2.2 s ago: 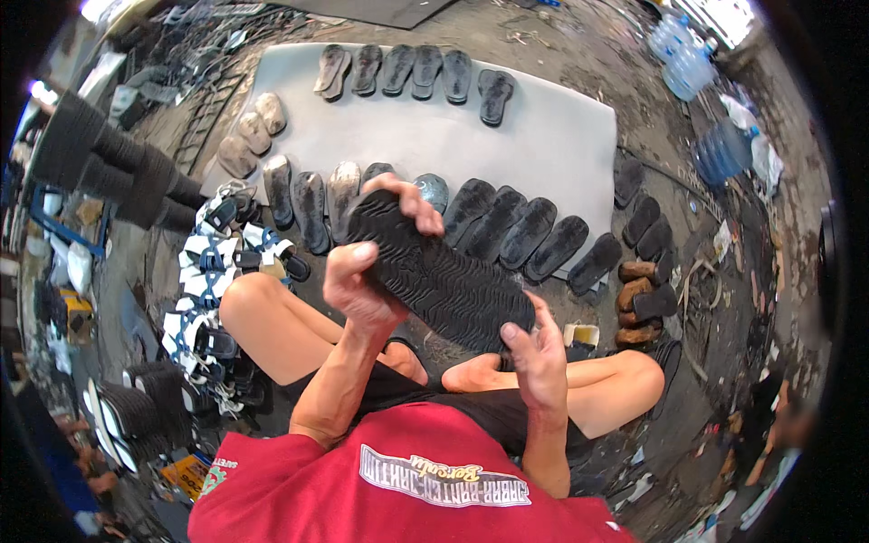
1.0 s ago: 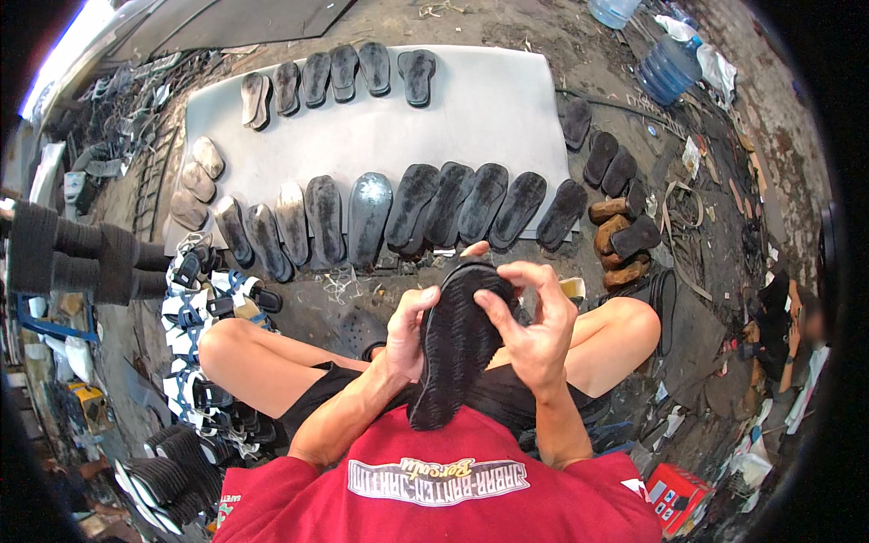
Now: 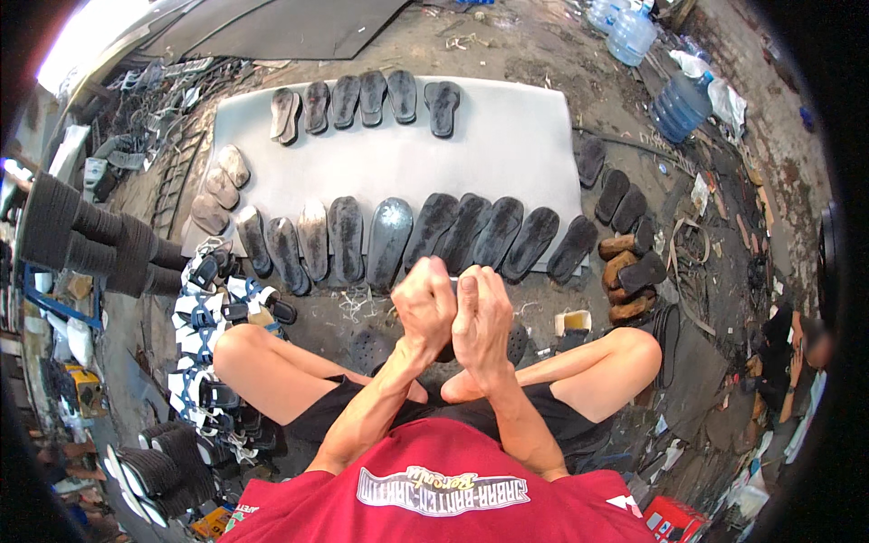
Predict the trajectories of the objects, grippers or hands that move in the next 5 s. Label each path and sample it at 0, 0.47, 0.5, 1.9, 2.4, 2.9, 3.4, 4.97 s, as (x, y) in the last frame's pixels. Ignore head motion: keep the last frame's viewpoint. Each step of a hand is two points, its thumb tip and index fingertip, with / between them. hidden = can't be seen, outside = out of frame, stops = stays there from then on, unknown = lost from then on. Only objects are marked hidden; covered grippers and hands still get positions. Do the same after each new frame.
black sandal sole with wavy tread: (451, 319) (457, 313) (460, 313) (443, 227) (470, 292) (467, 330) (468, 320) (674, 337)
left hand: (442, 264)/(443, 283) (422, 244)/(437, 286) (426, 244)/(441, 287) (417, 267)/(445, 279) (420, 243)/(460, 268) (448, 261)/(464, 304) (394, 216)/(437, 216) (445, 140)/(429, 123)
right hand: (466, 270)/(467, 291) (498, 272)/(484, 289) (504, 273)/(489, 289) (507, 272)/(485, 271) (480, 304)/(491, 289) (445, 340)/(473, 315) (485, 393)/(500, 313) (612, 291)/(621, 295)

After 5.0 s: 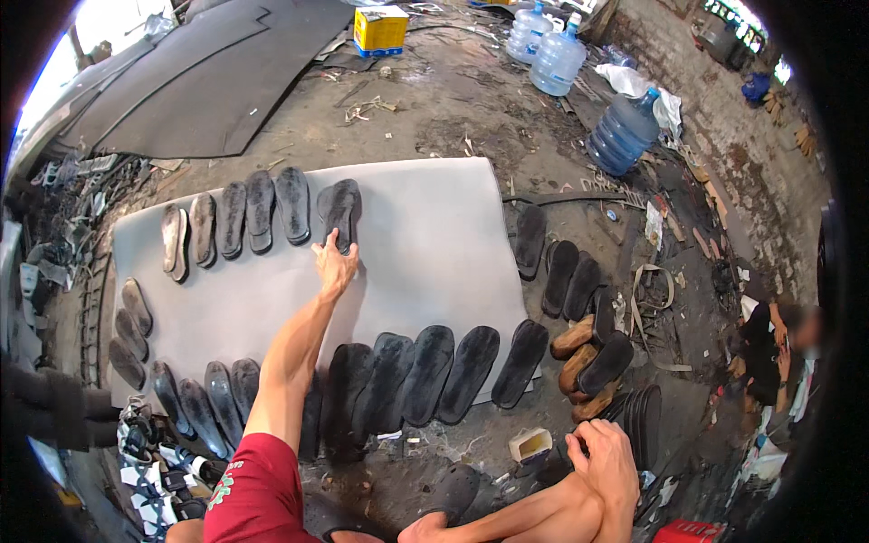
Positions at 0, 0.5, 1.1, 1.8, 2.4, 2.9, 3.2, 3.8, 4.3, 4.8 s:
smooth black sandal midsole: (338, 217) outside outside outside hidden hidden hidden hidden outside outside
black wavy-tread outsole: (341, 212) outside outside outside hidden hidden hidden hidden outside outside
left hand: (354, 248)/(333, 229) (374, 483)/(415, 471) (203, 536)/(240, 486) (216, 520)/(234, 471) outside/(242, 533) outside/(251, 531) outside/(252, 528) outside/(256, 541) outside/(272, 496) outside
right hand: (570, 441)/(581, 442) outside/(461, 483) (452, 522)/(439, 487) outside/(393, 531) outside outside outside outside outside (508, 496)/(505, 479)

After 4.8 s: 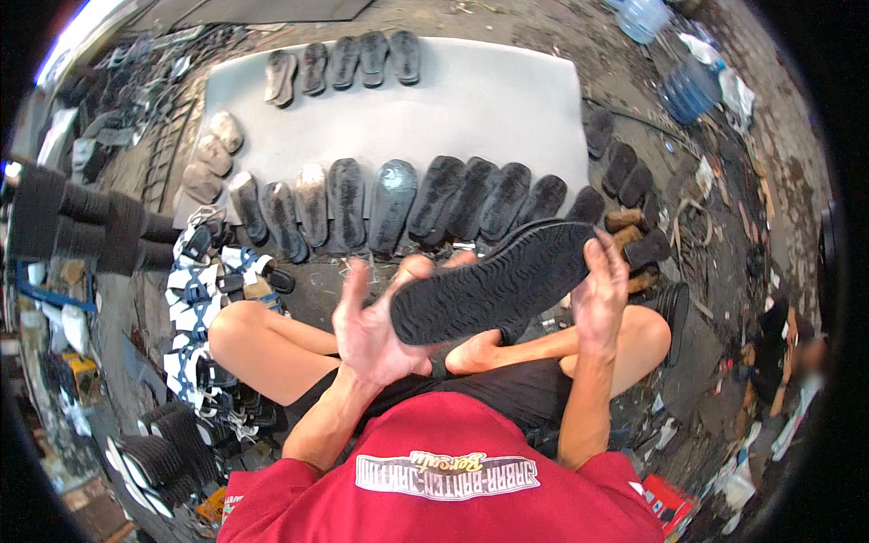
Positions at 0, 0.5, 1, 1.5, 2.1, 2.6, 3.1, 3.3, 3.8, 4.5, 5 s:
smooth black sandal midsole: (492, 271) (514, 283) (509, 309) (481, 321) (472, 335) (463, 317) (458, 295) (473, 275) (467, 246) (452, 204) (533, 231)
black wavy-tread outsole: (492, 288) (525, 325) (518, 326) (483, 333) (473, 344) (465, 324) (459, 302) (476, 276) (469, 247) (455, 204) (537, 228)
left hand: (355, 258)/(428, 255) (484, 303)/(531, 343) (486, 314)/(531, 359) (458, 255)/(507, 246) (460, 284)/(501, 269) (446, 218)/(445, 257) (430, 211)/(436, 259) (420, 222)/(443, 248) (418, 236)/(439, 251) (431, 241)/(433, 239) (481, 247)/(505, 254)
right hand: (590, 247)/(587, 236) (587, 263)/(586, 249) (572, 256)/(572, 241) (502, 291)/(514, 264) (505, 295)/(526, 265) (471, 261)/(478, 277) (487, 249)/(483, 267) (519, 240)/(505, 264) (522, 236)/(496, 268) (511, 244)/(492, 257) (537, 269)/(562, 230)

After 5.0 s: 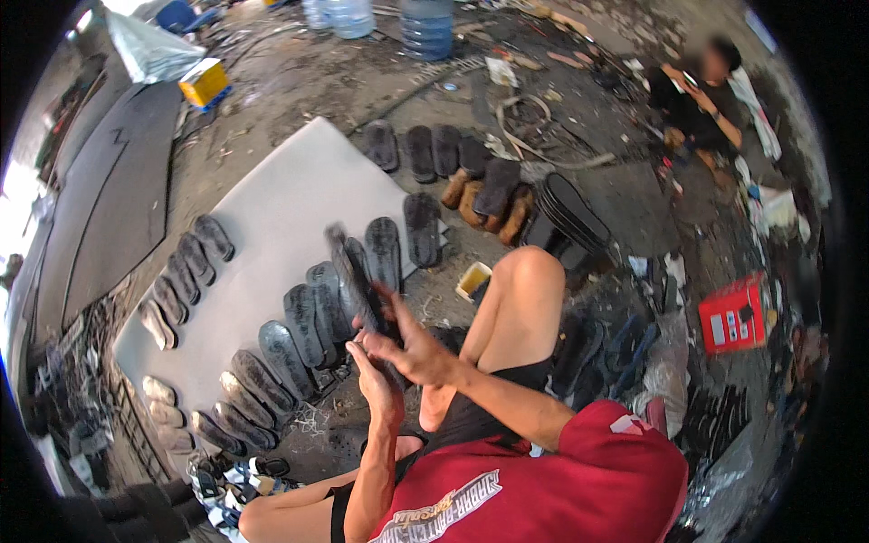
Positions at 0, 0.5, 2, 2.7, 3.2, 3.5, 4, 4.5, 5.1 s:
smooth black sandal midsole: (364, 299) (576, 186) (574, 206) stops
black wavy-tread outsole: (358, 299) (572, 193) hidden hidden hidden hidden hidden hidden hidden
smooth black sandal midsole: (215, 238) (215, 238) (215, 238) (215, 238) (248, 246) (294, 297) (361, 443) (248, 459) (256, 455)
black wavy-tread outsole: (213, 236) (213, 236) (213, 236) (213, 236) (247, 244) (281, 284) (359, 440) (379, 317) (379, 352)
left hand: (341, 347)/(372, 327) (363, 368)/(381, 371) (232, 299)/(222, 302) (249, 233)/(221, 246) (241, 274)/(253, 272) (285, 343)/(288, 316) (305, 433)/(330, 407) (205, 454)/(208, 404) (196, 441)/(194, 397)
right hand: (365, 341)/(369, 285) (582, 213)/(583, 179) (433, 303)/(438, 285) (432, 304)/(435, 290) (416, 306)/(416, 290) (363, 302)/(359, 250) (394, 440)/(363, 417) (411, 331)/(394, 294) (382, 322)/(356, 334)

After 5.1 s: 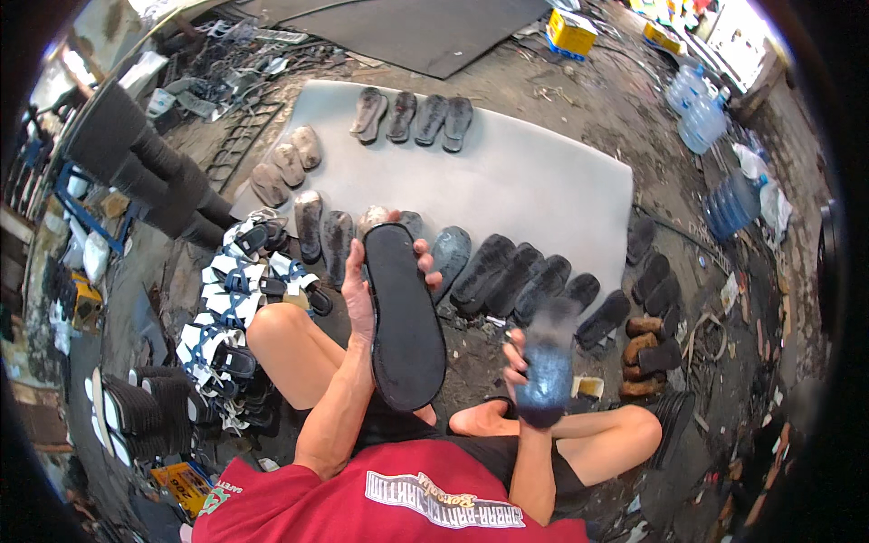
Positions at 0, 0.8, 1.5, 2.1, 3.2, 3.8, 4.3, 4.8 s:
smooth black sandal midsole: (403, 319) (408, 330) (442, 356) (442, 354) (447, 329) (533, 364) (538, 367) (535, 378)
black wavy-tread outsole: (546, 364) (518, 362) (474, 351) (469, 348) (453, 322) (532, 386) stops
left hand: (352, 239)/(397, 214) (369, 260)/(395, 230) (401, 300)/(443, 239) (411, 297)/(452, 241) (376, 310)/(412, 248) (496, 362)/(527, 411) (488, 360)/(528, 412) (484, 376)/(518, 424)
right hand: (556, 346)/(537, 332) (547, 337)/(510, 336) (447, 405)/(478, 349) (447, 397)/(474, 341) (517, 364)/(521, 346) (597, 346)/(599, 336) (595, 344)/(597, 334) (582, 348)/(587, 335)

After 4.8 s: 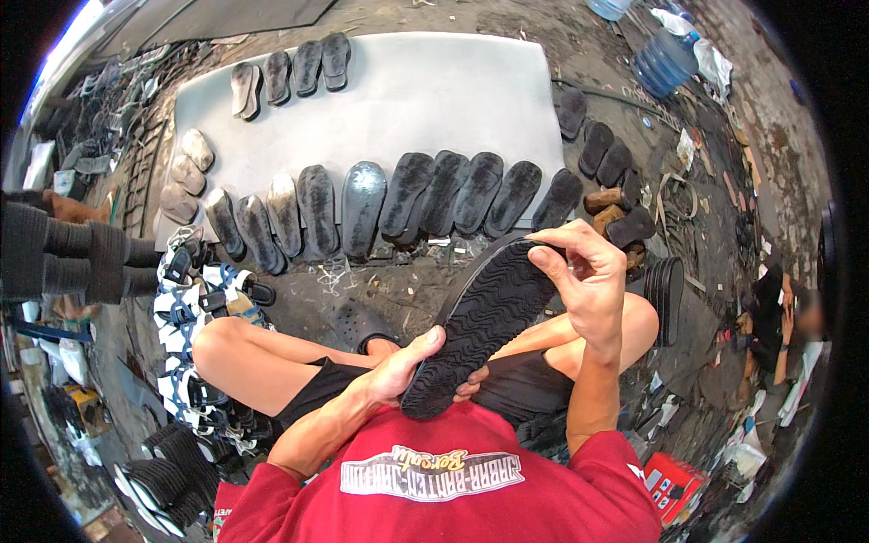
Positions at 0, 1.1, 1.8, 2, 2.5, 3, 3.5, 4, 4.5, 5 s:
smooth black sandal midsole: (475, 312) (448, 337) (436, 295) (437, 273) (435, 281) (418, 274) (426, 237) (414, 195) (594, 200) (633, 289)
black wavy-tread outsole: (482, 326) (447, 354) (436, 310) (437, 282) (435, 291) (418, 274) (426, 237) (414, 195) (590, 198) (628, 292)
left hand: (428, 318)/(491, 354) (401, 324)/(481, 291) (410, 254)/(413, 278) (410, 248)/(427, 286) (371, 238)/(395, 269) (341, 235)/(379, 254) (361, 239)/(394, 261) (388, 249)/(413, 244) (454, 228)/(489, 244) (403, 260)/(412, 273)
right hand: (530, 254)/(532, 237) (477, 308)/(488, 282) (449, 245)/(444, 272) (453, 234)/(449, 270) (477, 238)/(460, 263) (472, 245)/(458, 260) (465, 248)/(457, 275) (463, 238)/(451, 262) (563, 262)/(595, 206) (623, 314)/(640, 298)

